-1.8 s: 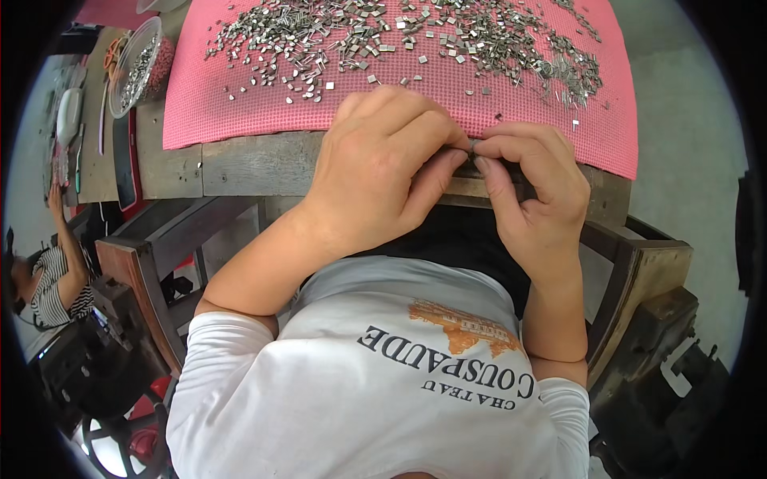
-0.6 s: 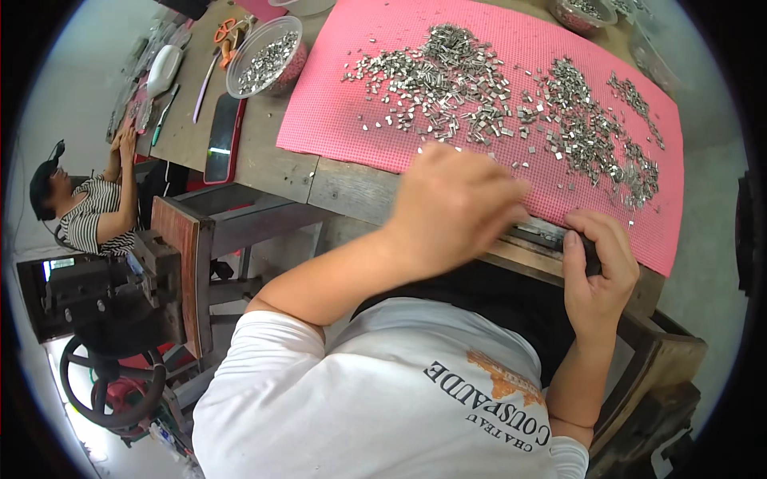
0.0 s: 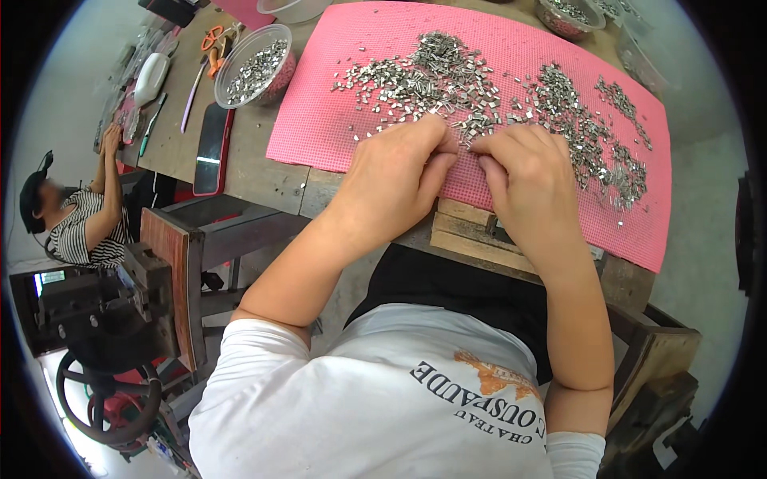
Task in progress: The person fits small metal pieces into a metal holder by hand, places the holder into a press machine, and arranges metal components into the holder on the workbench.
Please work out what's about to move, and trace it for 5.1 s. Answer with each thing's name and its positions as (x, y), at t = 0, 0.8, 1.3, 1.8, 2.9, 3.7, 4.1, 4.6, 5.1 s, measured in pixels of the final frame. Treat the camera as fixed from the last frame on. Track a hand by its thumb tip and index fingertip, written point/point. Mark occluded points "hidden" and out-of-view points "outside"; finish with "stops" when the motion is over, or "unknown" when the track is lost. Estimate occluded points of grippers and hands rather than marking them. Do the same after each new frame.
left hand: (453, 166)/(441, 155) (456, 191)/(449, 186) (500, 212)/(508, 208) (517, 236)/(528, 230) (442, 139)/(449, 137) (448, 192)/(448, 186) (441, 191)/(449, 185) (444, 189)/(449, 183) (527, 242)/(537, 237)
right hand: (489, 158)/(483, 149) (510, 144)/(508, 136) (562, 247)/(566, 242) (547, 248)/(554, 239) (563, 250)/(573, 234) (605, 218)/(600, 207) (615, 226)/(612, 215) (595, 210)/(601, 212) (601, 214)/(604, 210)

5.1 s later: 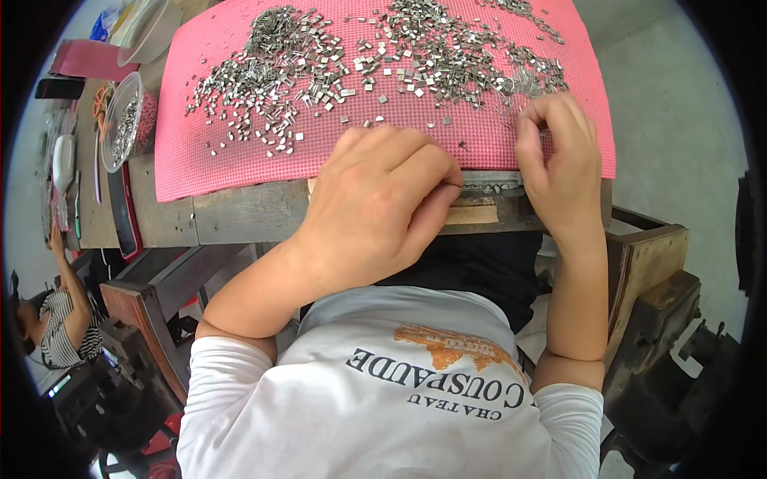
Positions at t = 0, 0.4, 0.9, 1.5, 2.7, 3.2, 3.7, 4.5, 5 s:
left hand: (433, 187)/(441, 178) (439, 185)/(448, 179) (446, 188)/(452, 182) (439, 190)/(451, 182) (308, 108)/(305, 103) (301, 111)/(298, 105) (322, 131)/(317, 127) (315, 155)/(311, 153) (331, 150)/(329, 141)
right hand: (524, 126)/(526, 122) (505, 192)/(510, 186) (502, 194)/(509, 186) (498, 192)/(503, 180) (547, 153)/(546, 138) (524, 124)/(512, 117) (535, 133)/(528, 122) (501, 194)/(504, 186) (496, 196)/(497, 184)

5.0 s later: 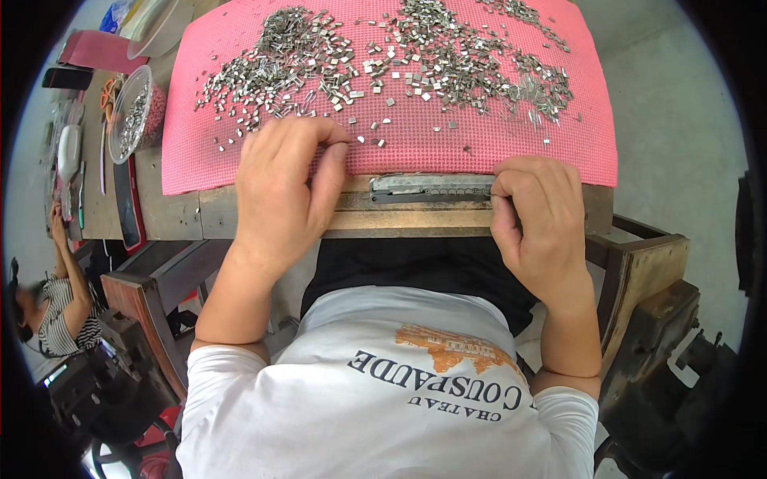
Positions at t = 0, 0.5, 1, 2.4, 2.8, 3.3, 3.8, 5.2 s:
left hand: (339, 150)/(337, 141) (454, 191)/(462, 185) (452, 196)/(463, 189) (261, 130)/(259, 110) (321, 121)/(319, 110) (316, 152)/(316, 143) (315, 175)/(311, 164) (454, 187)/(460, 177)
right hand: (499, 201)/(500, 190) (505, 209)/(503, 185) (523, 199)/(533, 159) (557, 160)/(559, 157) (561, 187)/(562, 183) (525, 200)/(531, 193) (516, 200)/(522, 194) (507, 212)/(512, 198)

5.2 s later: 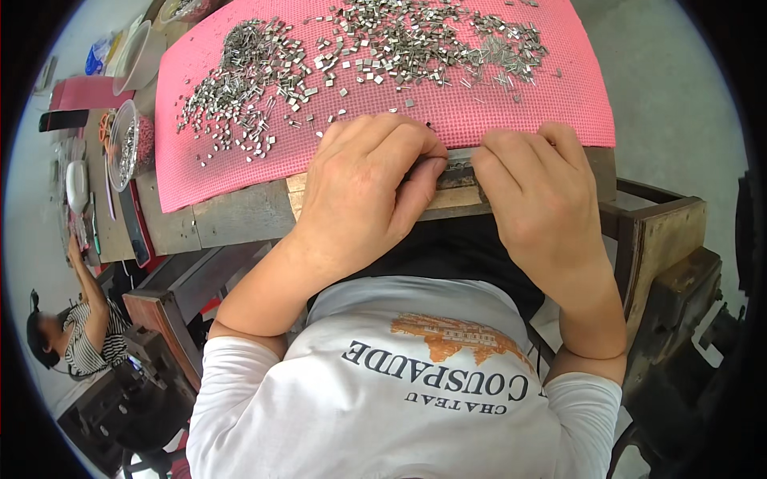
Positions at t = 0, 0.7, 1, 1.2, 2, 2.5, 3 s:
long hinged metal holder: (458, 168) (458, 168) (458, 168) (458, 168) (453, 163) (525, 309) (654, 331)
left hand: (425, 166)/(427, 154) (423, 168)/(435, 159) (420, 168)/(431, 161) (433, 169)/(438, 162) (428, 185)/(457, 135) (525, 318)/(571, 318) (609, 338)/(655, 343)
right hand: (486, 184)/(489, 169) (509, 182)/(511, 131) (508, 179)/(510, 133) (508, 177)/(510, 133) (502, 181)/(508, 145) (537, 335)/(515, 298) (624, 355)/(629, 334)

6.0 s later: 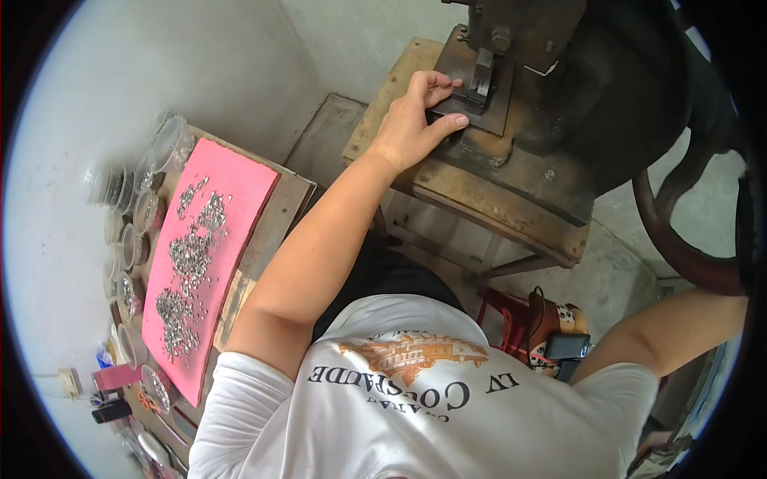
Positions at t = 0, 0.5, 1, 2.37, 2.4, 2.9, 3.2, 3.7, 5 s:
long hinged metal holder: (481, 77) (480, 77) (389, 157) (219, 267) (219, 267) (215, 267) (222, 260) (199, 273) (225, 294)
left hand: (468, 122)/(442, 83) (487, 104)/(452, 33) (411, 149)/(407, 116) (226, 272)/(202, 238) (220, 269)/(196, 239) (245, 302)/(243, 294) (246, 303)/(242, 295) (226, 291)/(186, 260) (200, 379)/(190, 368)

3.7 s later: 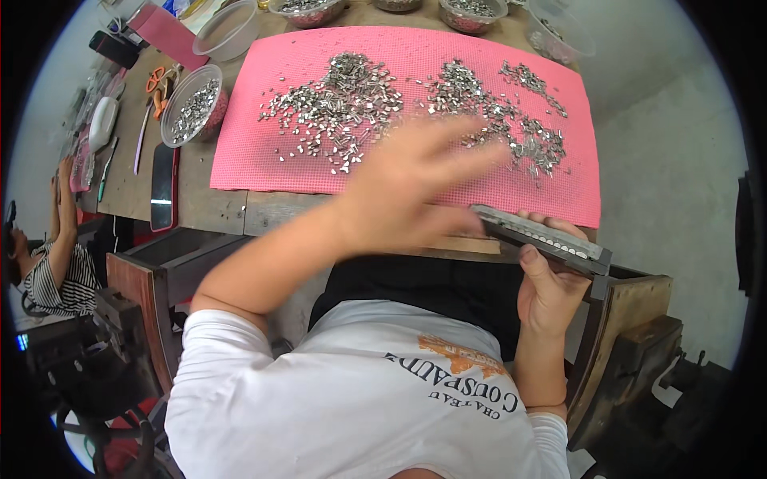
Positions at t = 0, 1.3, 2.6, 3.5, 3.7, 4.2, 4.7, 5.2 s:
long hinged metal holder: (539, 239) (453, 216) (482, 213) stops
left hand: (468, 226)/(500, 153) (253, 199)/(246, 157) (442, 209)/(483, 178) (444, 215)/(472, 174) (443, 218)/(474, 178) (433, 215)/(458, 174) (478, 90)/(475, 78) (486, 80)/(471, 73)
right hand: (518, 253)/(551, 217) (526, 226)/(534, 224) (506, 221)/(507, 210) (587, 33)/(591, 26) (574, 49)/(579, 41) (555, 87)/(553, 87) (559, 80)/(559, 81) (559, 82)/(554, 75)

